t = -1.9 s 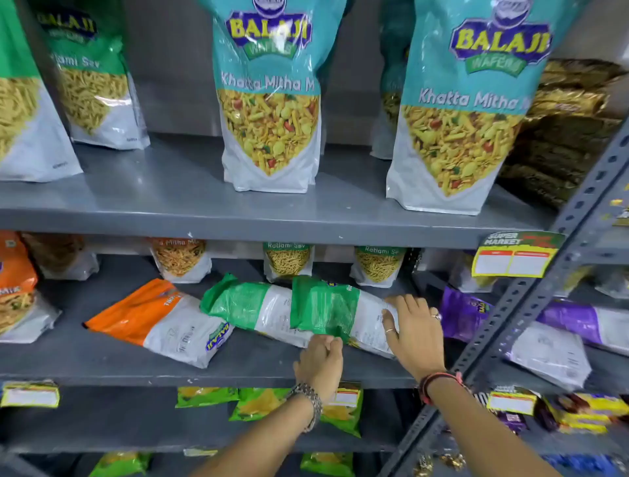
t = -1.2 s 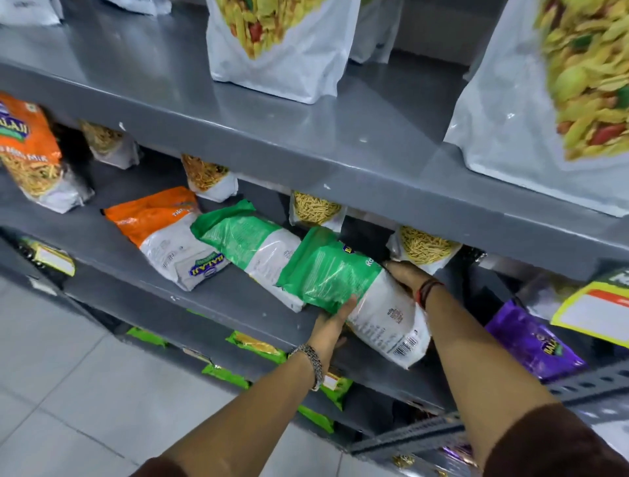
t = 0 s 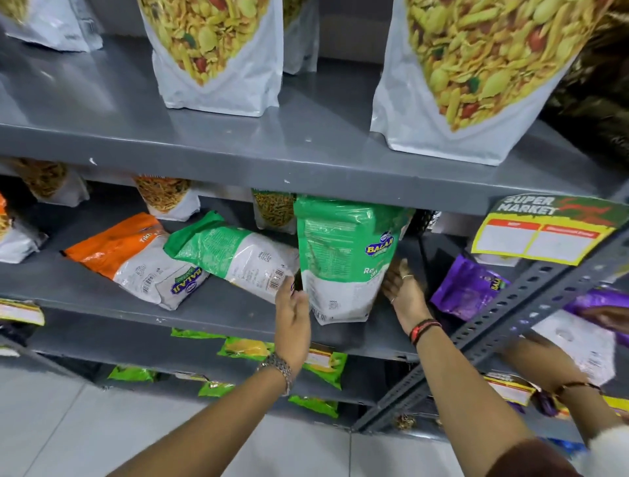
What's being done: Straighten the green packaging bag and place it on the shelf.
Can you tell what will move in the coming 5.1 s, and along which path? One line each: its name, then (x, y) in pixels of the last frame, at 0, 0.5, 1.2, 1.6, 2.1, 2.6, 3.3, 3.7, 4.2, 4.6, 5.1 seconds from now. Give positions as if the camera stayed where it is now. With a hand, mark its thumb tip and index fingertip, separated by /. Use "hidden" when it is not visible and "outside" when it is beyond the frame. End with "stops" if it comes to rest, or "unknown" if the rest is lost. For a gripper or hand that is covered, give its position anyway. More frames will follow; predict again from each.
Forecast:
green Balaji Ratlami Sev bag: (346, 259) (368, 269) (365, 265) (365, 261) (392, 262) stops
green Balaji Ratlami Sev bag: (234, 257) (234, 257) (234, 257) (234, 257) (234, 257) (243, 259) (240, 260) (257, 245) (265, 253) stops
left hand: (304, 291)/(292, 275) (333, 275)/(321, 269) (352, 309)/(333, 307) (315, 271)/(326, 278) (323, 298)/(330, 299) (231, 273)/(242, 282) (216, 248)/(223, 255) (222, 230)/(231, 238) (239, 252)/(248, 268) (234, 234)/(251, 249) (236, 270)/(252, 279)
right hand: (399, 260)/(380, 263) (390, 297)/(371, 306) (387, 246)/(365, 250) (421, 272)/(392, 268) (371, 315)/(364, 314) (277, 237)/(276, 233) (293, 262)/(279, 258) (299, 273)/(286, 264) (291, 267)/(281, 286) (273, 280)/(257, 294) (312, 230)/(289, 239)

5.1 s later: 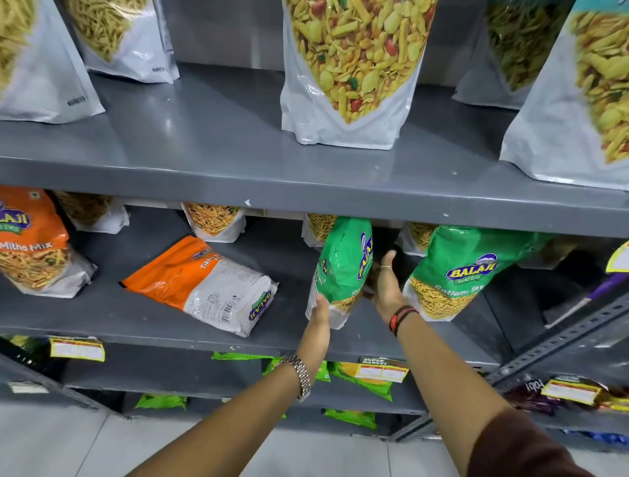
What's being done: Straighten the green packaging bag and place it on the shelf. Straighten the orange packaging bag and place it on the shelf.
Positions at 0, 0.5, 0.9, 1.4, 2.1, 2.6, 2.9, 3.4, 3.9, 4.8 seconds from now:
green Balaji Ratlami Sev bag: (342, 270) (348, 262) (354, 260) stops
orange Balaji Tikha Mitha Mix bag: (203, 286) (203, 286) (203, 286) (204, 283) (172, 267) (187, 251) (195, 253) (209, 262) (205, 261) (205, 246)
left hand: (321, 294)/(325, 299) (304, 260)/(321, 267) (258, 267)/(256, 259) (172, 286)/(172, 300) (121, 257)/(132, 262) (134, 231)/(145, 241) (148, 269)/(171, 285) (190, 251)/(211, 272) (173, 306)/(192, 306) (144, 279)/(154, 281)
right hand: (391, 249)/(358, 257) (408, 284)/(377, 281) (324, 304)/(314, 304) (224, 251)/(234, 265) (242, 272)/(221, 264) (236, 266)/(222, 266) (241, 260)/(230, 270) (207, 293)/(185, 303) (254, 233)/(249, 242) (222, 301)/(223, 299)

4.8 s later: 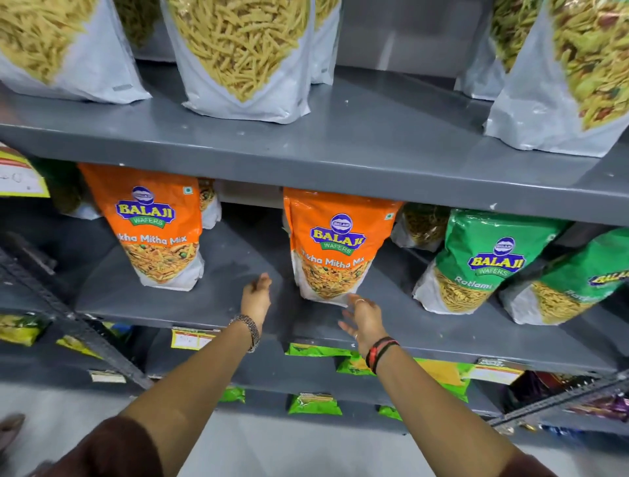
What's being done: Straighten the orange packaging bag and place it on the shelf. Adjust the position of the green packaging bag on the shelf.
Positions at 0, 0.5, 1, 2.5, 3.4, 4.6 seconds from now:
green Balaji Ratlami Sev bag: (486, 262) (486, 262) (486, 262) (486, 262) (486, 262) (458, 261)
orange Balaji Tikha Mitha Mix bag: (336, 244) (336, 244) (336, 244) (334, 246) (299, 243) (299, 243)
orange Balaji Tikha Mitha Mix bag: (150, 225) (150, 225) (163, 229) (154, 225) stops
left hand: (267, 276)/(273, 277) (137, 276)/(116, 271) (155, 271)/(142, 250) (303, 295)/(303, 270) (263, 292)/(260, 281) (418, 307)/(414, 283)
right hand: (349, 299)/(343, 298) (191, 284)/(208, 272) (163, 267)/(189, 253) (368, 266)/(354, 263) (353, 273)/(345, 274) (493, 287)/(472, 284)

